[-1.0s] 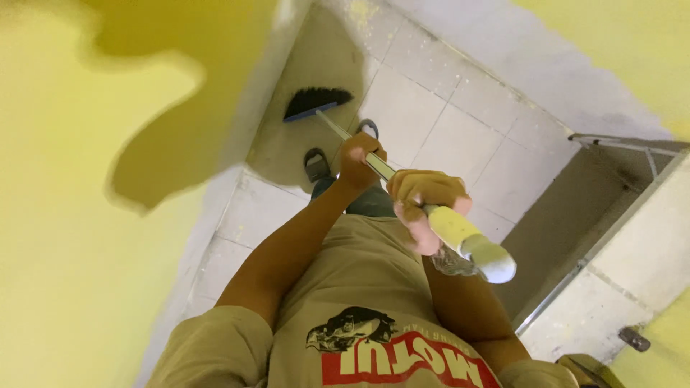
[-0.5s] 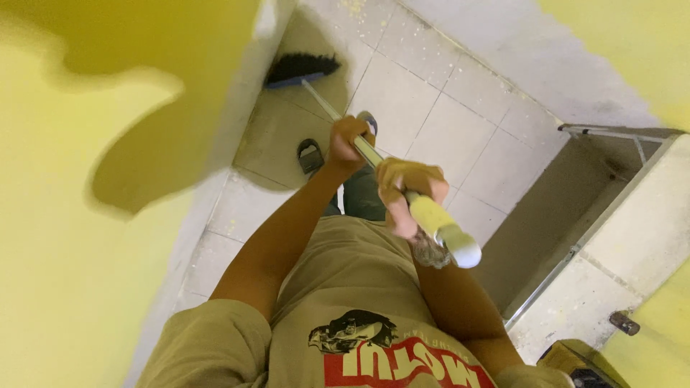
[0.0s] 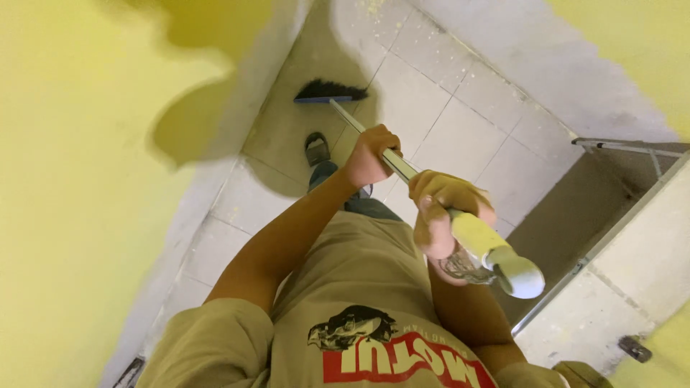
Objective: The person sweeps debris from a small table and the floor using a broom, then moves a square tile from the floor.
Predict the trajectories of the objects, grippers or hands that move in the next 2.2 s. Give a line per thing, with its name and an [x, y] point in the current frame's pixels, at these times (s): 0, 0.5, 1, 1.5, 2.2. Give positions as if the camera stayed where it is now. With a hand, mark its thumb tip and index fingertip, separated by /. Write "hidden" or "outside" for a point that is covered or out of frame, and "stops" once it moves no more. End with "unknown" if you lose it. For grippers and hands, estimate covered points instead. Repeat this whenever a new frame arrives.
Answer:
long-handled broom with black bristles: [394, 162] [391, 213] [355, 258] [373, 310] outside
left hand: [398, 156]/[393, 157] [387, 195]/[388, 188] [353, 237]/[361, 221] [360, 280]/[373, 271] [412, 380]/[427, 381]
right hand: [429, 195]/[435, 208] [421, 252]/[425, 270] [350, 318]/[359, 315] [388, 377]/[401, 378] outside

